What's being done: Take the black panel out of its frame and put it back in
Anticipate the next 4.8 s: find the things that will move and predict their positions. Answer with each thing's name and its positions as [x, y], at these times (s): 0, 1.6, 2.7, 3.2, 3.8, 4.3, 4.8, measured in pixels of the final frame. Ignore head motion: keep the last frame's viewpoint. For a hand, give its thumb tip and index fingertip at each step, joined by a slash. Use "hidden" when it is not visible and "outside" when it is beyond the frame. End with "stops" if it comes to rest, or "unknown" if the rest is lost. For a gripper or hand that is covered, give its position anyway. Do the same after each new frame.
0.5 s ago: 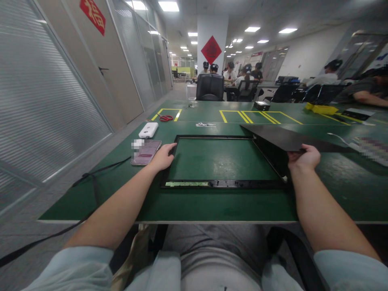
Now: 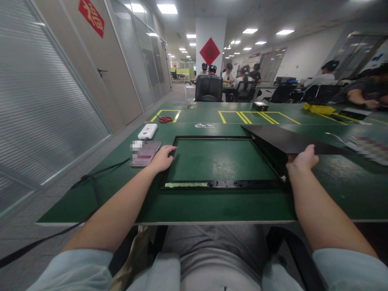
flat black screen panel: [287, 138] hidden [277, 138] [286, 137] [266, 132] [231, 142] [211, 147]
left hand: [170, 158]/[177, 149] [171, 158]/[177, 150] [171, 157]/[177, 151] [171, 158]/[178, 151] [173, 153]/[175, 145] [170, 140]/[176, 141] [166, 141]/[166, 138]

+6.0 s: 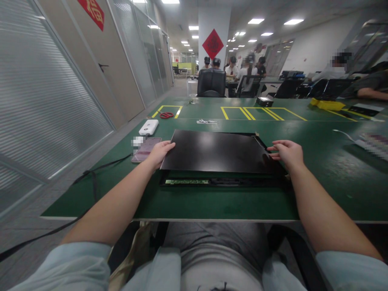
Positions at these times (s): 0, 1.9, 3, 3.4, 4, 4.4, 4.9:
left hand: [178, 145]/[176, 144] [182, 150]/[178, 143] [181, 151]/[177, 147] [182, 155]/[177, 152] [182, 156]/[178, 152] [180, 156]/[179, 152] [182, 155]/[179, 147]
right hand: [272, 148]/[273, 144] [272, 149]/[268, 147] [273, 159]/[265, 154] stops

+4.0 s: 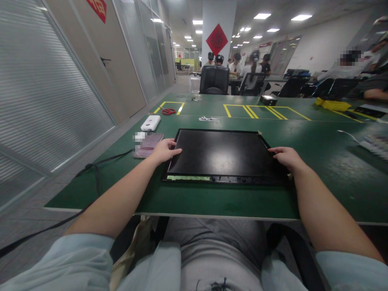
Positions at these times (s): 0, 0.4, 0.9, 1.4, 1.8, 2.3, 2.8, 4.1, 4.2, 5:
left hand: [183, 152]/[179, 148] [182, 152]/[180, 148] [183, 152]/[181, 144] [184, 152]/[181, 145] [184, 152]/[181, 144] [184, 152]/[181, 144] [184, 152]/[181, 144] [173, 150]/[180, 141] [174, 149]/[180, 138] [175, 140]/[171, 130]

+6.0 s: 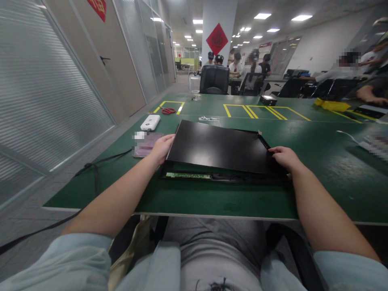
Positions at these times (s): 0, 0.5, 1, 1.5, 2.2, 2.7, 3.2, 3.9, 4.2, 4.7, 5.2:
flat black screen panel: [221, 146] [221, 146] [222, 142] [222, 143] [222, 142] [223, 140] [228, 139] [247, 135] [272, 131] [296, 136] [287, 137]
left hand: [181, 136]/[180, 135] [179, 137]/[181, 135] [179, 134]/[184, 129] [179, 135]/[185, 132] [179, 142]/[184, 126] [178, 143]/[182, 124] [176, 139]/[183, 129] [184, 137]/[190, 138] [188, 144]/[189, 145] [186, 139]/[185, 156] [188, 141]/[191, 153]
right hand: [274, 158]/[267, 152] [273, 158]/[267, 152] [272, 156]/[267, 153] [272, 156]/[267, 153] [269, 151]/[269, 147] [268, 148]/[269, 149] [276, 143]/[275, 140] [301, 139]/[298, 130] [308, 141]/[312, 137] [318, 144]/[321, 145] [298, 148]/[304, 147]

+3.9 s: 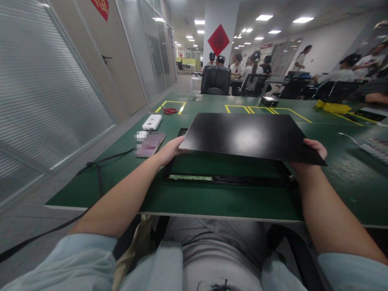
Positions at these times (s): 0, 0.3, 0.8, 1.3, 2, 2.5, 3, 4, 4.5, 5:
flat black screen panel: [249, 136] [274, 133] [298, 138] [289, 138] [288, 137] [287, 137] [277, 133] [227, 143] stops
left hand: [186, 137]/[192, 138] [190, 144]/[191, 145] [189, 139]/[188, 156] [191, 141]/[193, 153] [192, 143]/[195, 152] [192, 143]/[194, 152] [188, 140]/[189, 140] [178, 140]/[179, 135] [180, 147]/[179, 139] [183, 146]/[180, 139]
right hand: [304, 141]/[300, 132] [310, 143]/[314, 139] [320, 146]/[323, 147] [300, 150]/[306, 149] [295, 151]/[300, 148] [296, 150]/[301, 147] [300, 142]/[305, 139] [278, 146]/[273, 138] [276, 148]/[273, 141] [274, 150]/[275, 143]

